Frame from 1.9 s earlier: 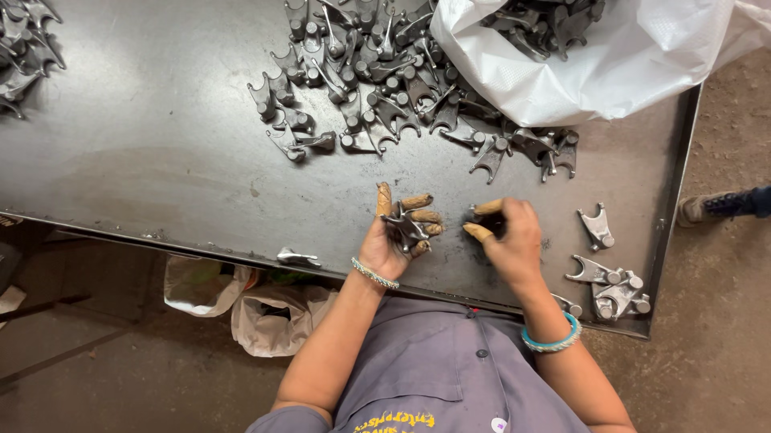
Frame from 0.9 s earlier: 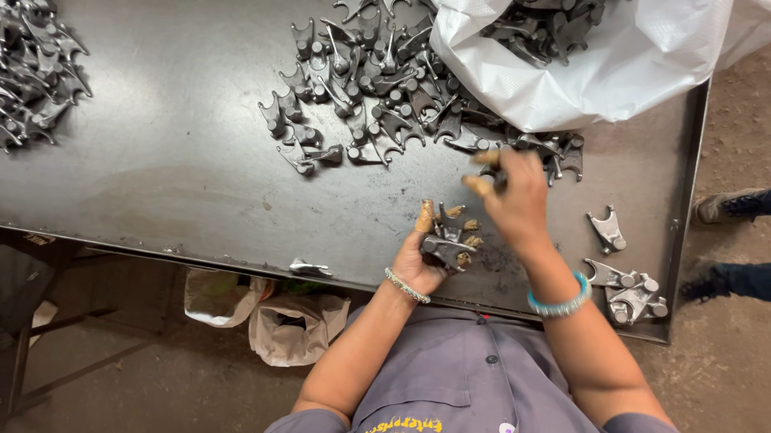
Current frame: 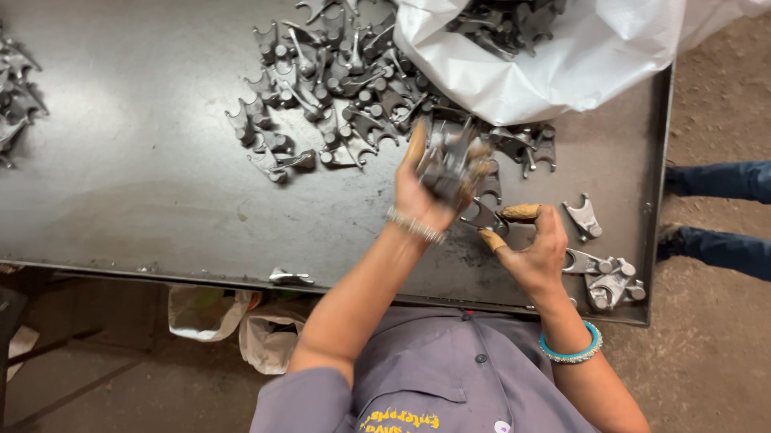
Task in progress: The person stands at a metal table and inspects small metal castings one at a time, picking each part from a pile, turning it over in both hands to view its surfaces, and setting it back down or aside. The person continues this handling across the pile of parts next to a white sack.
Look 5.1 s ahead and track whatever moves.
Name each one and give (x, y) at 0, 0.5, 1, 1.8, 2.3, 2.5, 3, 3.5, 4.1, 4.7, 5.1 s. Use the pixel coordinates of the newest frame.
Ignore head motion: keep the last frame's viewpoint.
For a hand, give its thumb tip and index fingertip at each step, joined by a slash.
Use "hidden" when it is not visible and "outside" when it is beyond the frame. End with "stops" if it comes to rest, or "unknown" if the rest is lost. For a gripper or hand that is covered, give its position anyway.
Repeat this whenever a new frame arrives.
metal fork casting: (484, 219) (492, 237) (466, 243) (463, 243) (462, 238) (464, 238) (456, 236) (280, 225) (127, 284) hidden hidden
metal fork casting: (489, 183) (489, 183) (489, 183) (489, 183) (489, 183) (489, 183) (489, 183) (489, 183) (487, 177) (498, 233) (494, 240)
left hand: (415, 124)/(470, 131) (521, 151)/(516, 136) (444, 228)/(447, 222) (430, 244)/(435, 234) (432, 241)/(438, 238) (433, 241)/(440, 239) (421, 237)/(429, 233) (257, 251)/(255, 251) (132, 277)/(103, 290) (303, 170)/(268, 85) (371, 220)/(339, 140)
right hand: (491, 232)/(517, 212) (493, 250)/(524, 230) (471, 262)/(497, 234) (489, 254)/(499, 226) (487, 246)/(479, 230) (490, 243)/(479, 234) (475, 250)/(470, 235) (480, 212)/(501, 181) (486, 196)/(489, 179) (514, 238)/(521, 205) (517, 244)/(514, 214)

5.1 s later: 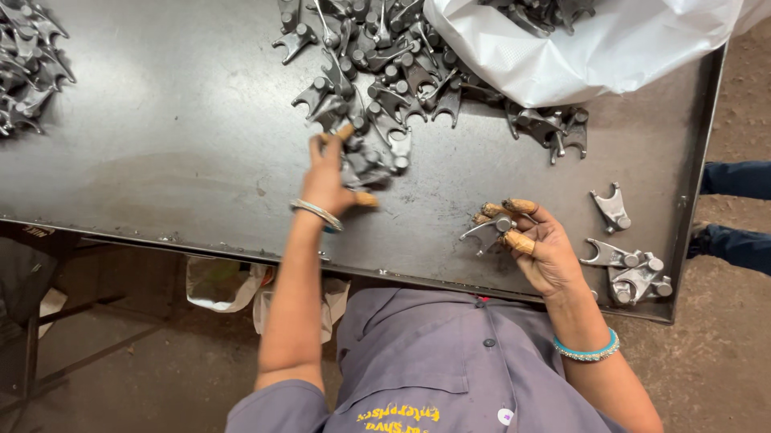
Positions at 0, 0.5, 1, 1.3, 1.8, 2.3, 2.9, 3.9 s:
metal fork casting: (490, 231) (495, 236) (486, 227) (470, 225) (380, 207) (408, 204) (444, 228) hidden
metal fork casting: hidden hidden (437, 195) (437, 195) (442, 196) (491, 222) (481, 219) hidden
metal fork casting: hidden hidden (460, 176) (460, 176) (460, 176) (460, 176) (460, 176) (501, 210)
left hand: (373, 206)/(345, 128) (462, 248)/(453, 190) (460, 228)/(463, 222) (441, 216)/(455, 215) (392, 203)/(392, 193) (430, 208)/(419, 194) (438, 201)/(463, 212) (447, 227)/(446, 207)
right hand: (512, 235)/(511, 206) (519, 234)/(518, 209) (507, 232)/(496, 222) (479, 243)/(481, 221) (434, 220)/(454, 184) (487, 245)/(507, 219) (498, 242)/(500, 222) (493, 222)/(507, 200)

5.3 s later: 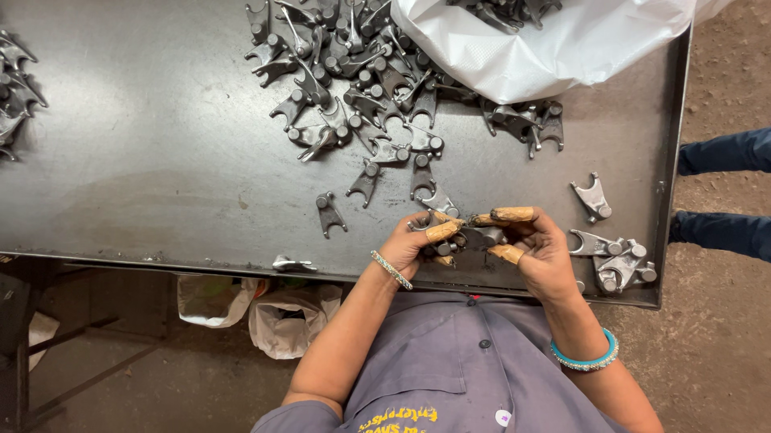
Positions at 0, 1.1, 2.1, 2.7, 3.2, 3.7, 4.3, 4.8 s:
bunch of metal fork castings: (438, 241) (405, 222) (431, 214) (393, 213) (387, 214) (417, 216) (499, 63) hidden
metal fork casting: hidden (449, 211) (484, 213) hidden hidden hidden hidden hidden
metal fork casting: (422, 176) (422, 176) (422, 176) (422, 159) (442, 187) (464, 206) (600, 58) hidden
left hand: (447, 227)/(453, 222) (400, 197)/(422, 188) (443, 206)/(452, 194) (378, 182)/(413, 175) (366, 190)/(406, 185) (393, 198)/(437, 190) (482, 39)/(510, 36) (375, 146)/(347, 103)
right hand: (498, 250)/(501, 216) (444, 215)/(453, 196) (503, 216)/(489, 208) (435, 176)/(423, 155) (470, 211)/(480, 188) (482, 209)/(477, 188) (544, 136)/(559, 117) (424, 149)/(430, 117)

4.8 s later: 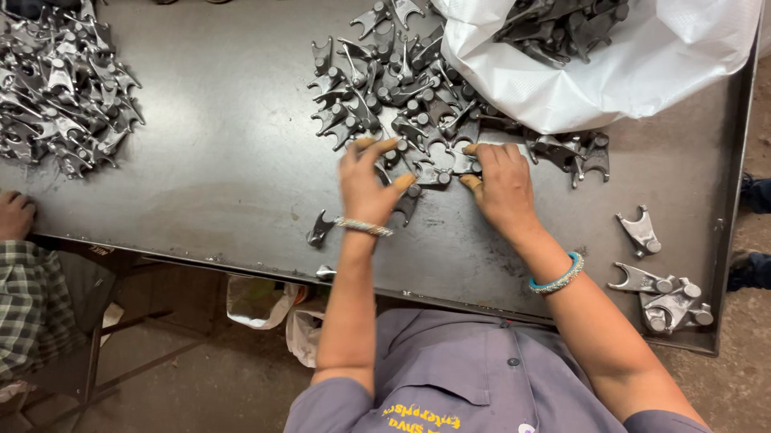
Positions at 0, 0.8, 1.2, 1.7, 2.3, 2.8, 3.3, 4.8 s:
metal fork casting: (467, 165) (508, 255) (543, 247) (455, 251) (297, 237) (410, 236) (469, 299) hidden
metal fork casting: hidden hidden hidden (490, 217) (495, 230) (527, 266) (520, 265) (202, 273)
metal fork casting: (319, 229) (319, 229) (319, 229) (319, 229) (324, 227) (441, 215) (436, 212) (436, 212)
metal fork casting: (361, 232) (361, 232) (361, 232) (361, 232) (361, 232) (453, 241) (463, 237) (463, 237)
left hand: (416, 177)/(394, 137) (450, 237)/(421, 181) (485, 240)/(473, 194) (422, 216)/(457, 231) (327, 230)/(311, 217) (443, 237)/(429, 215) (490, 273)/(498, 274) (231, 259)/(212, 263)
right hand: (463, 180)/(470, 152) (524, 267)/(531, 243) (571, 253)/(556, 251) (489, 257)/(495, 242) (486, 247)/(506, 215) (554, 266)/(560, 238) (544, 260)/(548, 236) (440, 242)/(456, 224)

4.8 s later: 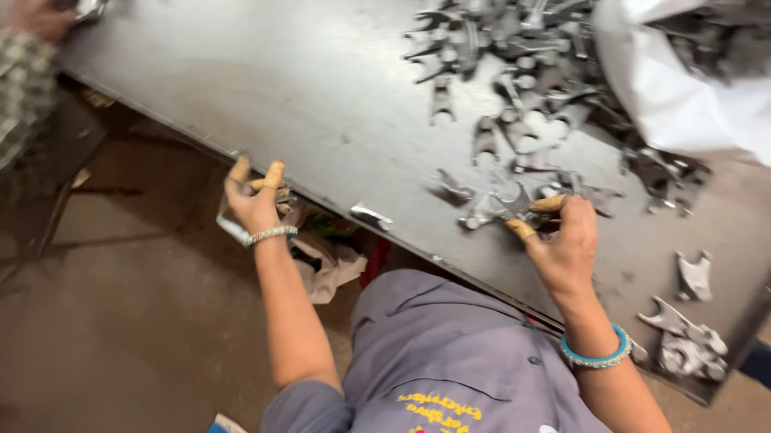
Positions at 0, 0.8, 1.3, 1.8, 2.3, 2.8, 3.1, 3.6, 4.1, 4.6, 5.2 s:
metal fork casting: (453, 186) (460, 175) (485, 175) stops
metal fork casting: (479, 214) (479, 214) (494, 219) (511, 223) (534, 254) (546, 263) (547, 257) (532, 245) (271, 167) hidden hidden
metal fork casting: (516, 207) (583, 259) (536, 247) (488, 220) (505, 228) (528, 253) (528, 263) (519, 259) (274, 206) (245, 222) (485, 240)
metal fork casting: hidden (617, 201) (617, 201) (617, 201) (617, 201) (617, 201) (617, 201) (617, 201) (601, 184) (600, 193) (593, 255)
left hand: (279, 161)/(254, 158) (516, 217)/(496, 166) (526, 212)/(550, 236) (494, 203)/(513, 196) (516, 215)/(534, 205) (541, 241)/(556, 236) (554, 250)/(558, 248) (549, 242)/(545, 243) (249, 187)/(253, 179) (227, 190)/(235, 180) (516, 216)/(521, 218)
right hand: (513, 222)/(541, 210) (618, 271)/(600, 263) (560, 275)/(570, 259) (529, 237)/(571, 215) (579, 273)/(606, 254) (609, 281)/(615, 264) (593, 281)/(643, 280) (583, 272)/(621, 256) (591, 204)/(602, 186) (592, 206)/(603, 195) (618, 263)/(621, 234)

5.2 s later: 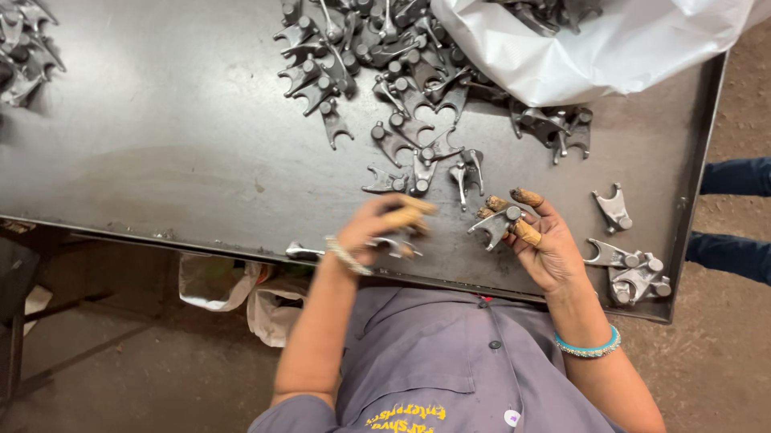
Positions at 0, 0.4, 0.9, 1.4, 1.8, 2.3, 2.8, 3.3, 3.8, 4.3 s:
metal fork casting: (395, 245) (449, 254) (451, 253) (443, 256) (359, 265) (230, 269) (218, 281) (439, 245) (470, 254) (374, 274)
metal fork casting: (496, 225) (507, 225) (506, 225) (489, 218) (392, 213) (379, 233) (379, 233) (379, 233) (379, 233) (362, 235)
metal fork casting: (473, 166) (473, 166) (473, 166) (473, 166) (480, 164) (482, 216) (487, 227) (506, 220) (467, 225) hidden
metal fork casting: (459, 184) (459, 184) (459, 184) (459, 184) (459, 184) (459, 184) (459, 184) (459, 184) (459, 184) (474, 198)
metal fork casting: hidden hidden hidden hidden (286, 196) (253, 224) stops
left hand: (412, 216)/(424, 213) (471, 229)/(476, 233) (474, 224)/(483, 226) (463, 219)/(474, 235) (371, 222)/(381, 221) (238, 232)/(247, 236) (225, 240)/(235, 244) (457, 223)/(469, 208) (448, 204)/(481, 214) (380, 240)/(391, 232)
right hand: (523, 224)/(520, 196) (530, 227)/(526, 200) (527, 225)/(521, 199) (509, 220)/(505, 219) (500, 177)/(487, 160) (500, 225)/(499, 209) (489, 244)/(502, 220) (532, 220)/(520, 221) (484, 244)/(493, 229) (467, 210)/(474, 182)

